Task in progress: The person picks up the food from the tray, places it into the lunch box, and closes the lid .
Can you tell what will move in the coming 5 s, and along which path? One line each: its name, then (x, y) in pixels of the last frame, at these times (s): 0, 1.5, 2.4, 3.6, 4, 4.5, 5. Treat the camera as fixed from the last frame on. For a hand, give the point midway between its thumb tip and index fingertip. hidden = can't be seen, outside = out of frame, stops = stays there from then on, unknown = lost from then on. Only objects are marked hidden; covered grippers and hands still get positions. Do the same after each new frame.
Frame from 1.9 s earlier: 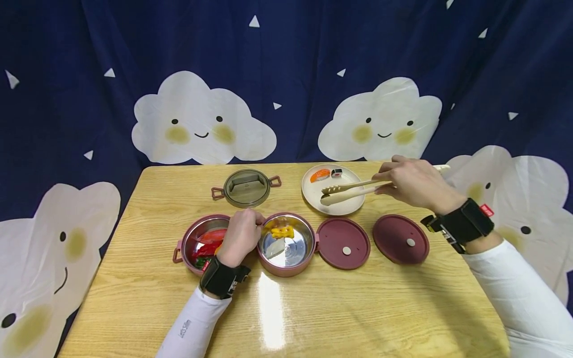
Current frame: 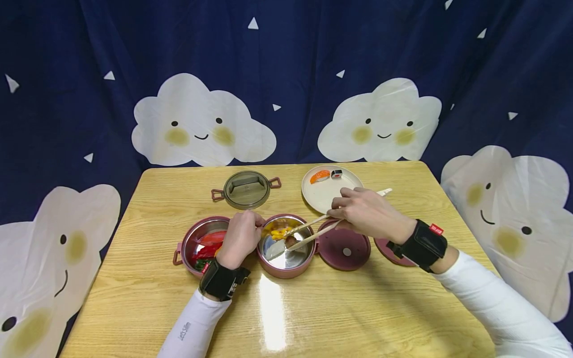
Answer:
cream plastic tongs: (329, 221) (357, 169) (360, 162) (363, 167) (364, 165) (363, 167) (366, 169)
right hand: (336, 221) (356, 173) (360, 164) (364, 172) (364, 173) stops

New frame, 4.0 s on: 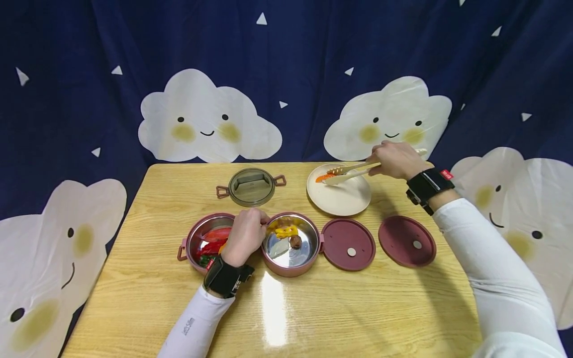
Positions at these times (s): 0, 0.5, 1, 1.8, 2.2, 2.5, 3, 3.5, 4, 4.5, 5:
cream plastic tongs: (371, 165) (370, 167) (373, 169) (377, 185) (368, 199) (354, 212) (340, 227) (333, 233) (331, 233) (331, 234) (344, 222)
orange salmon sushi: (325, 178) (325, 180) (323, 181) (318, 197) (308, 215) (300, 229) (293, 247) (288, 252) stops
right hand: (371, 173) (371, 173) (375, 174) (379, 188) (369, 202) (361, 214) (346, 230) (338, 233) (336, 234) (337, 235) (347, 226)

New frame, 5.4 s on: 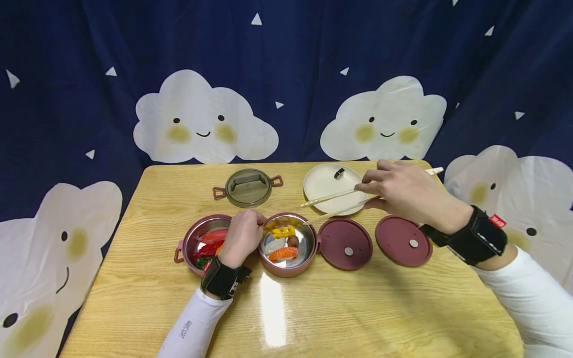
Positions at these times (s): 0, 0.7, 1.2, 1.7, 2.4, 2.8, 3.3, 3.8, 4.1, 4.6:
cream plastic tongs: (365, 195) (384, 169) (382, 159) (381, 158) (382, 158) (383, 158) (383, 163) (380, 167) (375, 173) (360, 186)
black seaweed sushi roll: (339, 173) (339, 173) (339, 173) (339, 173) (340, 172) (341, 171) (337, 178) (328, 185) (320, 194) (309, 214)
right hand: (363, 198) (384, 173) (383, 163) (380, 161) (380, 164) (383, 165) (382, 169) (379, 172) (374, 176) (361, 190)

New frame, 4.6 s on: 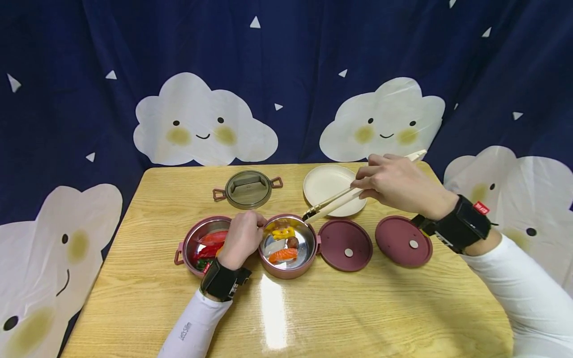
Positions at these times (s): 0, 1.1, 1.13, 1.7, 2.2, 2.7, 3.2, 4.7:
cream plastic tongs: (359, 187) (331, 209) (330, 209) (322, 209) (323, 210) (339, 197) (358, 185) (384, 183)
black seaweed sushi roll: (308, 215) (301, 248) (301, 248) (301, 253) stops
right hand: (359, 191) (334, 211) (334, 211) (328, 210) (327, 210) (342, 200) (361, 184) (387, 183)

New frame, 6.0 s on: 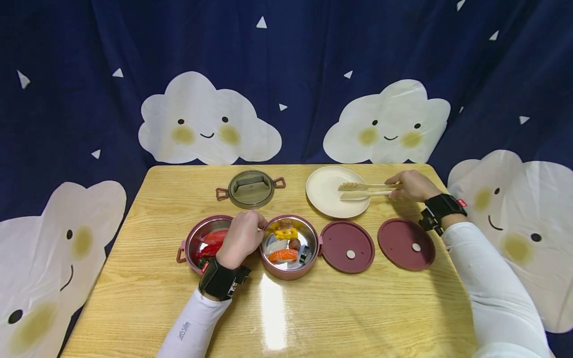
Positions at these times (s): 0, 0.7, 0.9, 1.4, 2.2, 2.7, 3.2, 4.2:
round maroon lid with white valve: (347, 248) (347, 248) (347, 248) (347, 248) (347, 248) (347, 247) (349, 248) (363, 240)
right hand: (390, 190) (389, 191) (391, 187) (388, 188) (365, 222) (362, 230) (365, 230) (381, 225)

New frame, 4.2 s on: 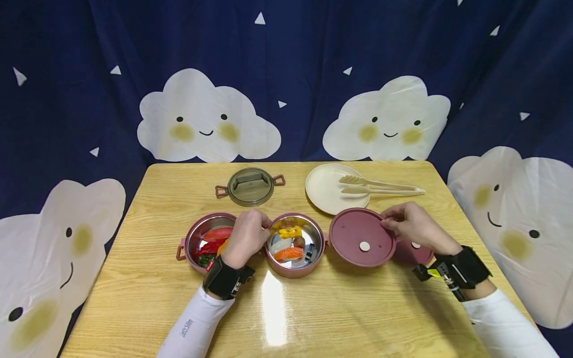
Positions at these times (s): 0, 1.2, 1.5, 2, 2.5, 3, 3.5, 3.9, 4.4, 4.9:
round maroon lid with white valve: (362, 238) (311, 243) (301, 243) stops
left hand: (273, 228) (278, 233) (277, 236) (275, 233) (277, 231) (277, 232) (282, 230) (295, 239) (295, 246) (294, 247)
right hand: (381, 222) (332, 226) (323, 226) (321, 224) (321, 225) (320, 227) (316, 221) (309, 238) (305, 247) (304, 248)

